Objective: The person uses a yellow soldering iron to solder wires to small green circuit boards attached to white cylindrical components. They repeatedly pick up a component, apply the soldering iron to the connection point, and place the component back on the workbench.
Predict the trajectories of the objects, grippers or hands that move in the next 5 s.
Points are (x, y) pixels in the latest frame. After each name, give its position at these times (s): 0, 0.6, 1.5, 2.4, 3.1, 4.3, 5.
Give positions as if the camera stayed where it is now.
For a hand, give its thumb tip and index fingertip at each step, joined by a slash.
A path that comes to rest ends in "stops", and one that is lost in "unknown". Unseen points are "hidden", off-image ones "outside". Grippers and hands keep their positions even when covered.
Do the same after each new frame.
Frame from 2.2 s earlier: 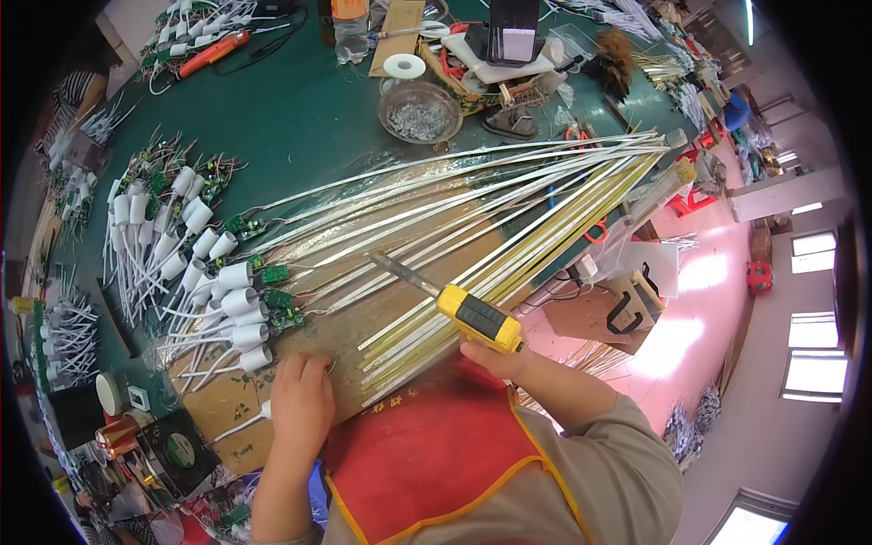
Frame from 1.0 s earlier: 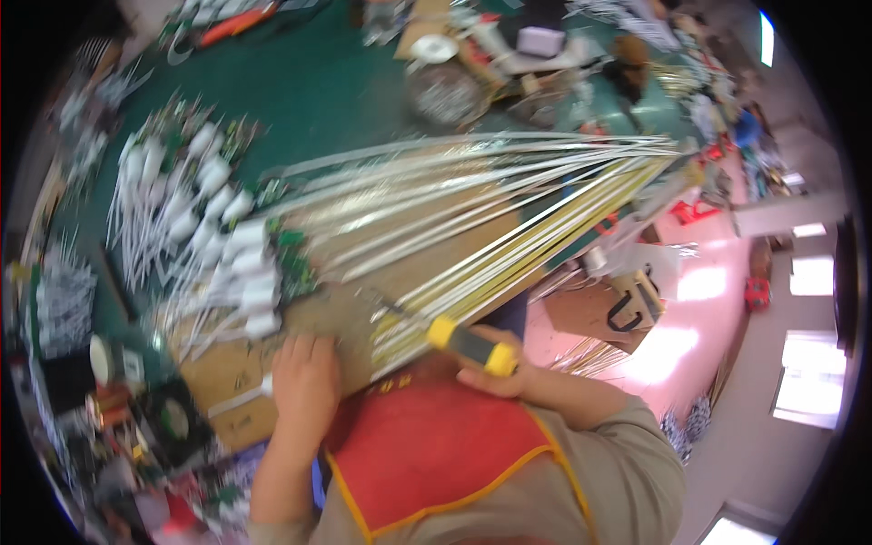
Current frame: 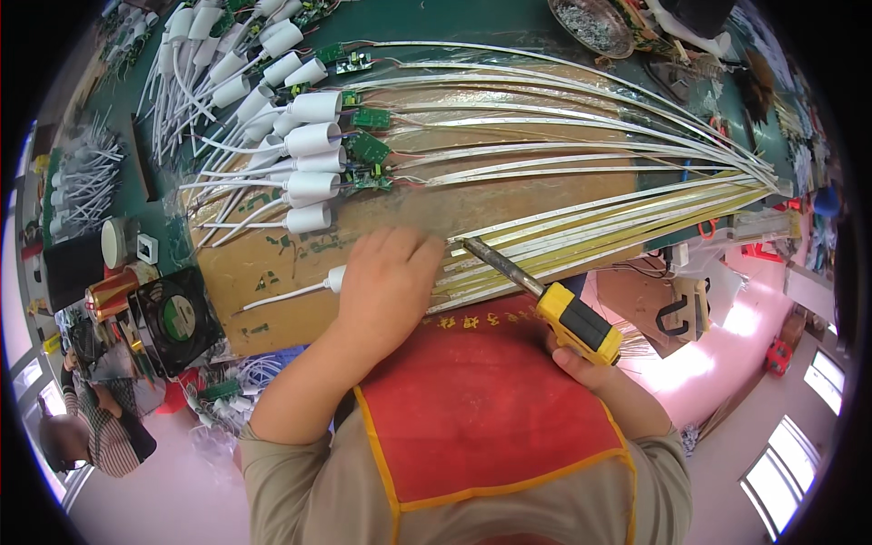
yellow soldering gun: (560, 307) (558, 306) (556, 306) (554, 303) (555, 306) (664, 87) (569, 311)
right hand: (548, 359)/(551, 323) (547, 358)/(551, 340) (546, 358)/(549, 336) (547, 355)/(546, 331) (547, 357)/(547, 333) (649, 124)/(648, 137) (554, 357)/(558, 329)

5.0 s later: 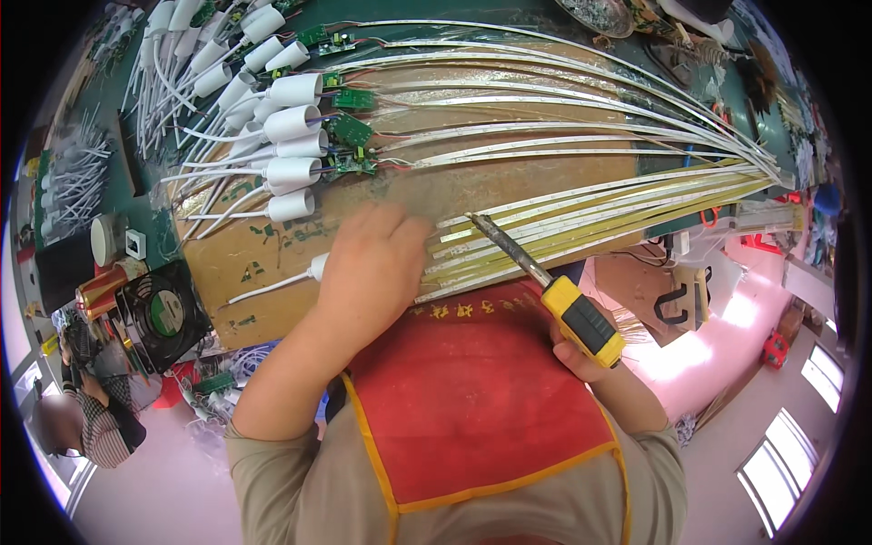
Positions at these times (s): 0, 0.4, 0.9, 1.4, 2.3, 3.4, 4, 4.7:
yellow soldering gun: (565, 300) (561, 306) (559, 306) (558, 307) (551, 300) (685, 107) (614, 217) (640, 216)
white cylindrical cap with cable and circuit board: (322, 267) (321, 269) (321, 269) (323, 273) (327, 276) (329, 269) (327, 273) (299, 197)
pair of long white LED strips: (579, 192) (579, 192) (579, 192) (579, 192) (579, 192) (579, 192) (570, 194) (553, 146)
left hand: (415, 241)/(424, 231) (417, 244)/(424, 232) (420, 234)/(429, 221) (423, 235)/(426, 231) (424, 236)/(430, 230) (426, 232)/(428, 232) (426, 234)/(428, 231) (327, 218)/(340, 192)
right hand: (549, 348)/(554, 319) (545, 353)/(548, 312) (545, 349)/(549, 308) (543, 349)/(550, 310) (539, 349)/(544, 320) (665, 159)/(650, 125) (600, 285)/(575, 216) (625, 277)/(596, 212)

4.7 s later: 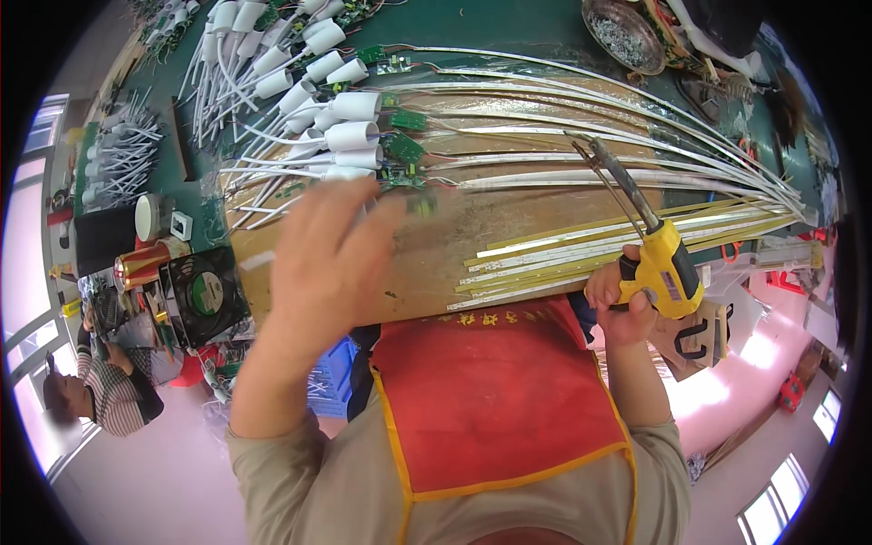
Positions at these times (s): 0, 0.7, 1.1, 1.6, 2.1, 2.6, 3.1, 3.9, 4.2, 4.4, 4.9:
white cylindrical cap with cable and circuit board: (354, 202) (338, 111) stops
pair of long white LED strips: (586, 177) (590, 129) (590, 129) (590, 129) (590, 129) hidden hidden hidden hidden hidden hidden
long white and yellow LED strip: (606, 225) (610, 223) (616, 218) (614, 214) (617, 200) (625, 200) (624, 221) (605, 194) (604, 193) (604, 194) (614, 197)
left hand: (379, 223)/(394, 201) (486, 259)/(487, 244) (490, 247)/(493, 230) (483, 229)/(479, 224) (473, 222)/(485, 202) (469, 223)/(483, 206) (468, 240)/(495, 214) (466, 218)/(461, 202) (464, 219)/(459, 207) (463, 220)/(461, 211) (485, 228)/(482, 220)

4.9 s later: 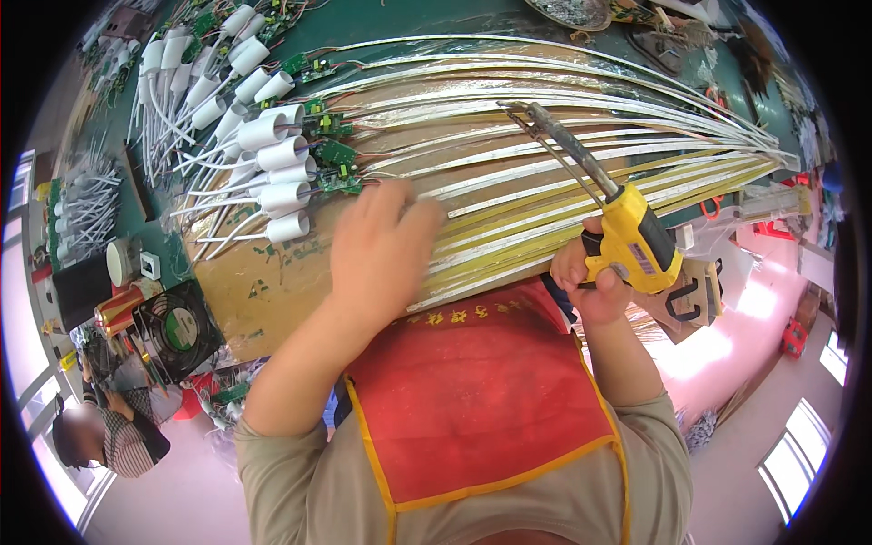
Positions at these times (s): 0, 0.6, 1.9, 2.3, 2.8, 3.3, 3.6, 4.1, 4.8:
yellow soldering gun: (627, 217) (618, 212) (630, 208) (630, 212) (608, 219) (603, 207) (608, 212) stops
white cylindrical cap with cable and circuit board: hidden hidden hidden hidden hidden (156, 59) (187, 35) (306, 247) (305, 272)
long white and yellow LED strip: (564, 184) (568, 186) (563, 171) (560, 170) (539, 181) stops
left hand: (433, 222)/(429, 214) (437, 233)/(434, 226) (417, 213)/(407, 204) (422, 244)/(402, 198) (364, 226)/(346, 179) (172, 94)/(156, 95) (147, 154)/(134, 129) (314, 289)/(302, 258) (375, 248)/(381, 237)
right hand: (612, 282)/(581, 213) (601, 280)/(576, 214) (616, 267)/(587, 208) (613, 274)/(586, 213) (592, 282)/(566, 221) (594, 270)/(565, 214) (596, 275)/(569, 215) (600, 277)/(569, 216) (595, 285)/(563, 216)

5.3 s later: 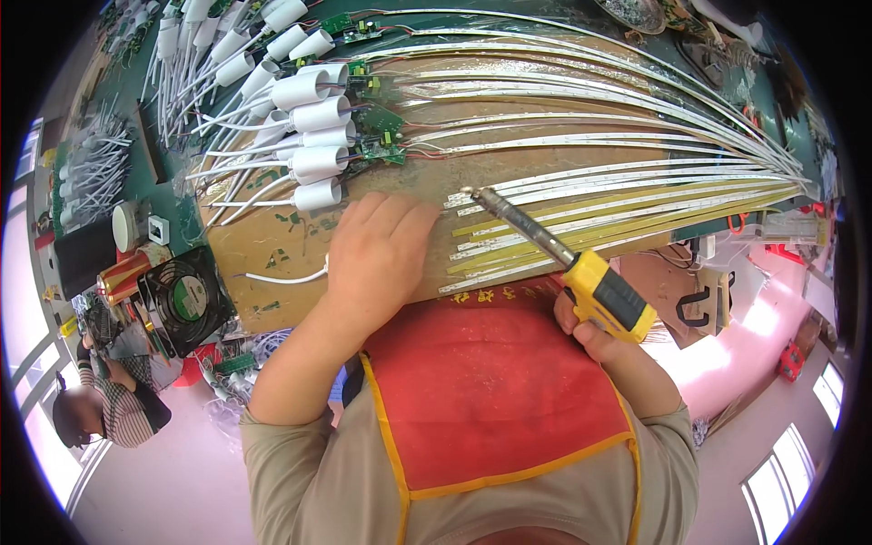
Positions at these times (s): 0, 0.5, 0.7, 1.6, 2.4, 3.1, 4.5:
yellow soldering gun: (589, 277) (577, 280) (576, 277) (571, 273) (577, 274) (573, 272) (568, 273)
right hand: (566, 330)/(571, 321) (561, 333)/(564, 315) (560, 330)/(561, 304) (556, 326)/(559, 296) (562, 328)/(563, 300) (559, 326)/(562, 285) (553, 325)/(557, 315)

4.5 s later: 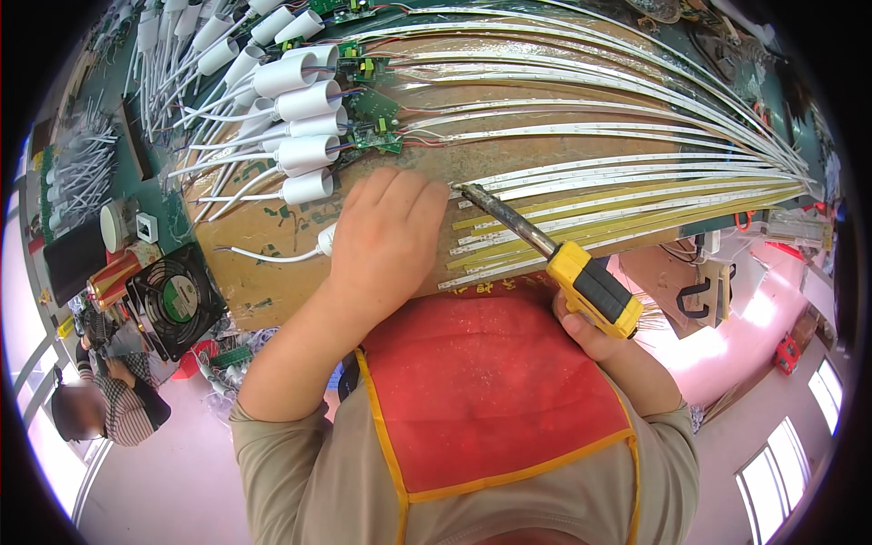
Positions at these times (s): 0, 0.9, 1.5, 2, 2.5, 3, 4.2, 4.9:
yellow soldering gun: (572, 266) (580, 266) (584, 267) (584, 267) (581, 264) (580, 264) (575, 268) (596, 268)
left hand: (424, 207)/(442, 191) (423, 208)/(441, 192) (424, 207)/(442, 191) (423, 206)/(441, 188) (433, 194)/(442, 179) stops

